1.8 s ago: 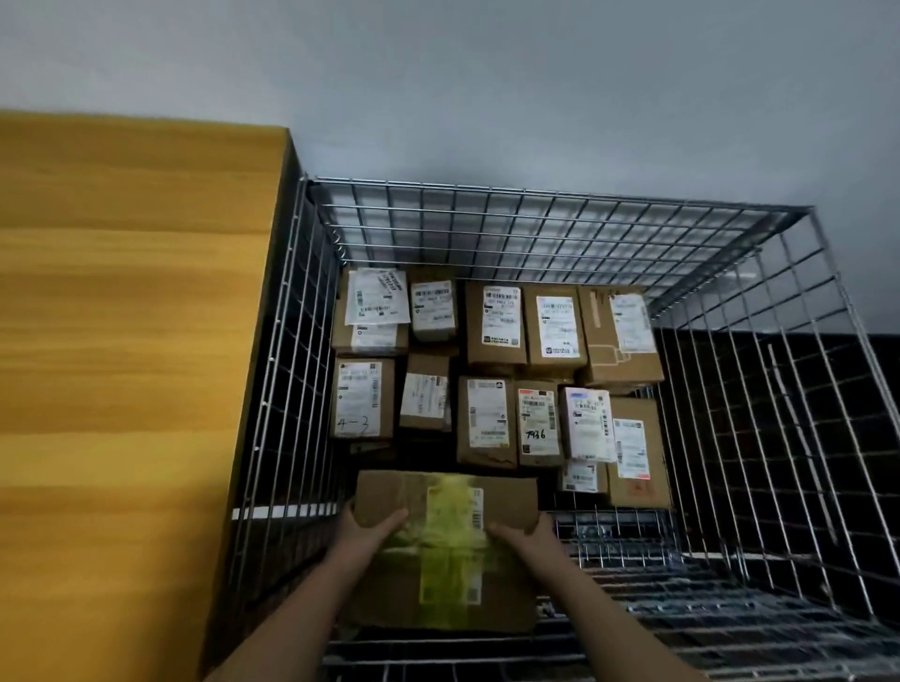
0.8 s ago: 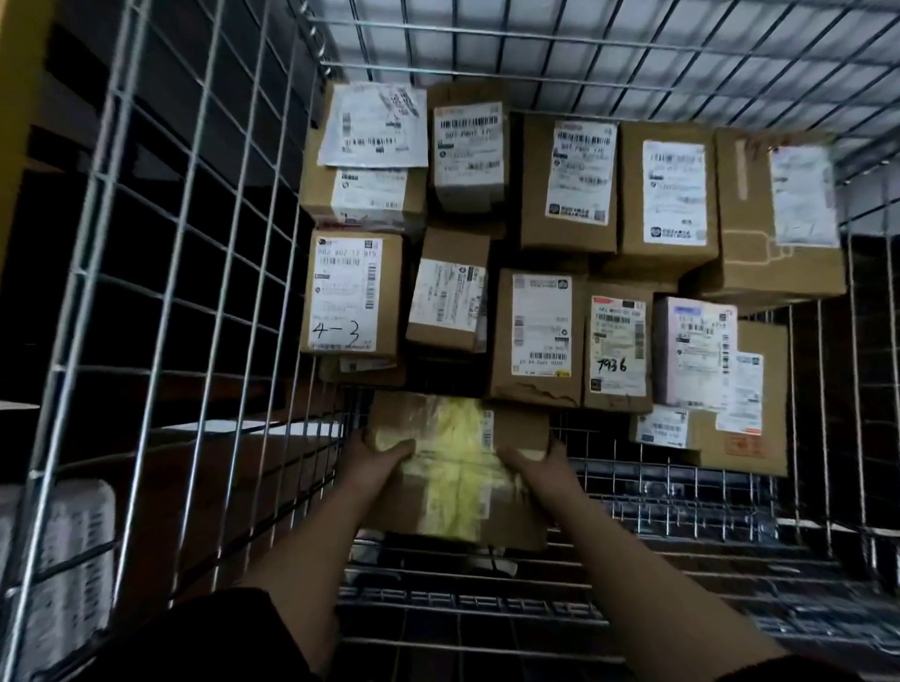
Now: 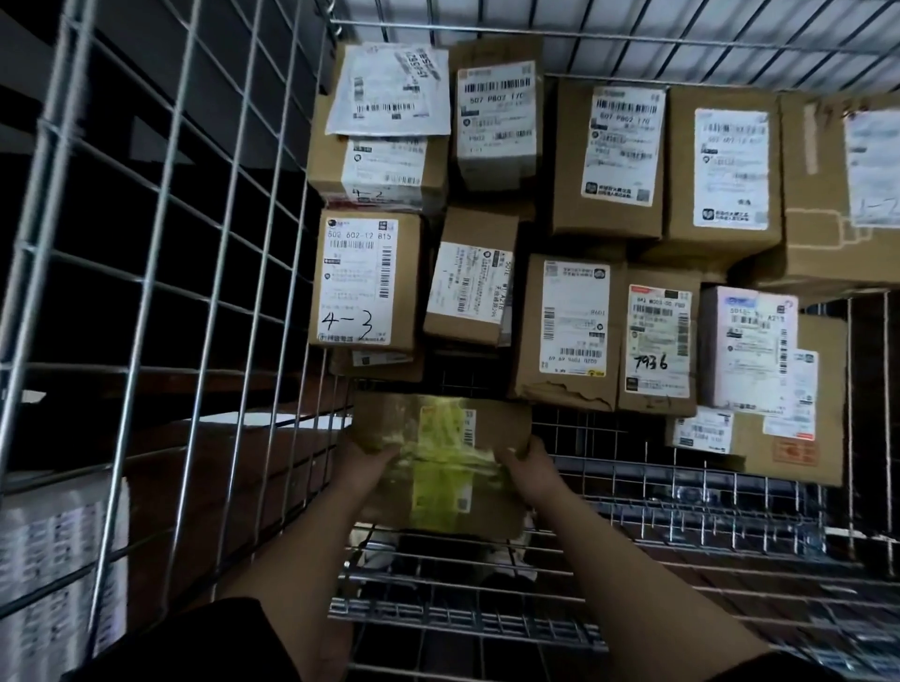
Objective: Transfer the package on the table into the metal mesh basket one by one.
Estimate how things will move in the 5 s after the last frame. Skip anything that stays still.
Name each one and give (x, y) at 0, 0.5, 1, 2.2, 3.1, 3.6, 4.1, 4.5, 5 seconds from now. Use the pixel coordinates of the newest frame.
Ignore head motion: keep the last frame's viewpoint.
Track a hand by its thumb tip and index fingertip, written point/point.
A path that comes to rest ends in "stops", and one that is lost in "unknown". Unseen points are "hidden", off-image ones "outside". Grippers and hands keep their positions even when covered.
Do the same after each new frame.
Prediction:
cardboard box with yellow tape: (440, 465) (437, 463) (458, 454) stops
left hand: (397, 450)/(366, 432) (400, 453)/(351, 433) (413, 368)/(382, 348) unknown
right hand: (498, 446)/(519, 437) (495, 443)/(525, 442) (567, 361)/(581, 365) unknown

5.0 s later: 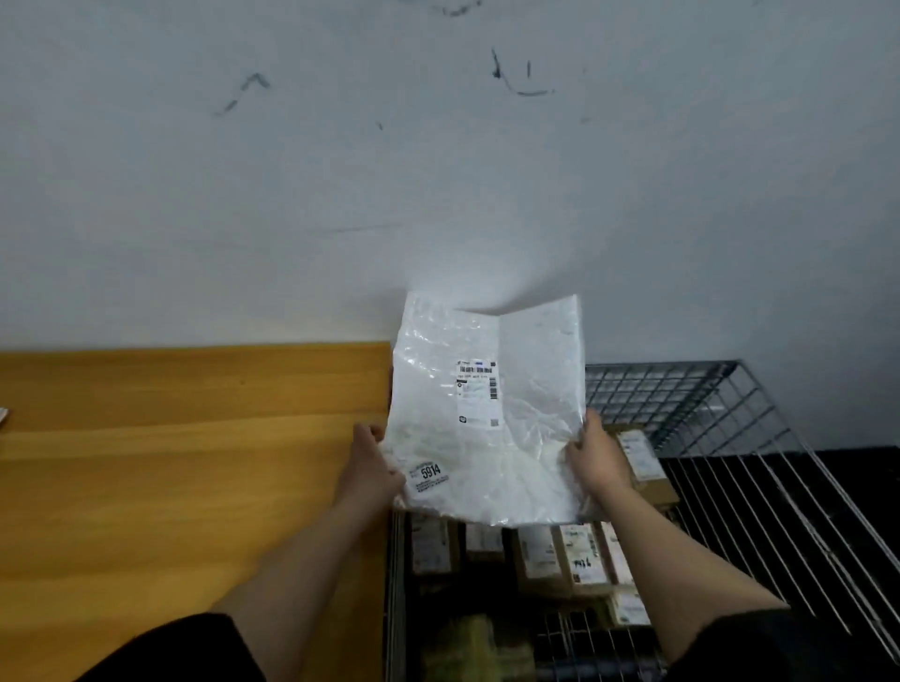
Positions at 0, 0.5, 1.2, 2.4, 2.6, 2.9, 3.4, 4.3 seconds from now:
white padded mailer marked 5914: (485, 415) (587, 458) (588, 495) (504, 448) (504, 448) hidden hidden hidden
white padded mailer marked 3020: (3, 415) (3, 415) (3, 415) (3, 415) (3, 415) outside outside outside
left hand: (397, 478)/(379, 432) (528, 532)/(540, 487) (535, 558)/(534, 525) (89, 453)/(84, 452) outside outside outside outside
right hand: (572, 444)/(574, 419) (662, 492)/(661, 482) (649, 521)/(659, 490) (252, 416)/(259, 414) (70, 464)/(88, 457) outside outside outside

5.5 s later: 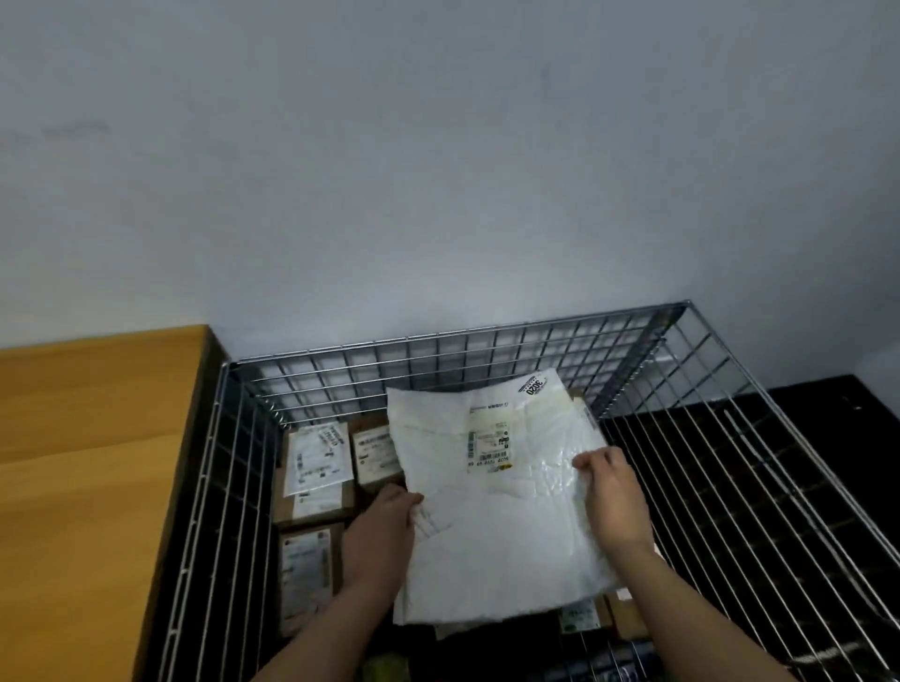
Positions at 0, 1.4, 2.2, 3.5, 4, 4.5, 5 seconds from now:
black bubble mailer: outside outside outside outside (14, 377) (374, 411) (498, 474)
left hand: (411, 499)/(421, 479) (270, 448)/(252, 425) outside outside outside (92, 562)/(68, 576) (375, 569)/(380, 543)
right hand: (598, 479)/(578, 462) (445, 413)/(452, 396) outside outside outside (427, 485)/(432, 448) (627, 536)/(619, 491)

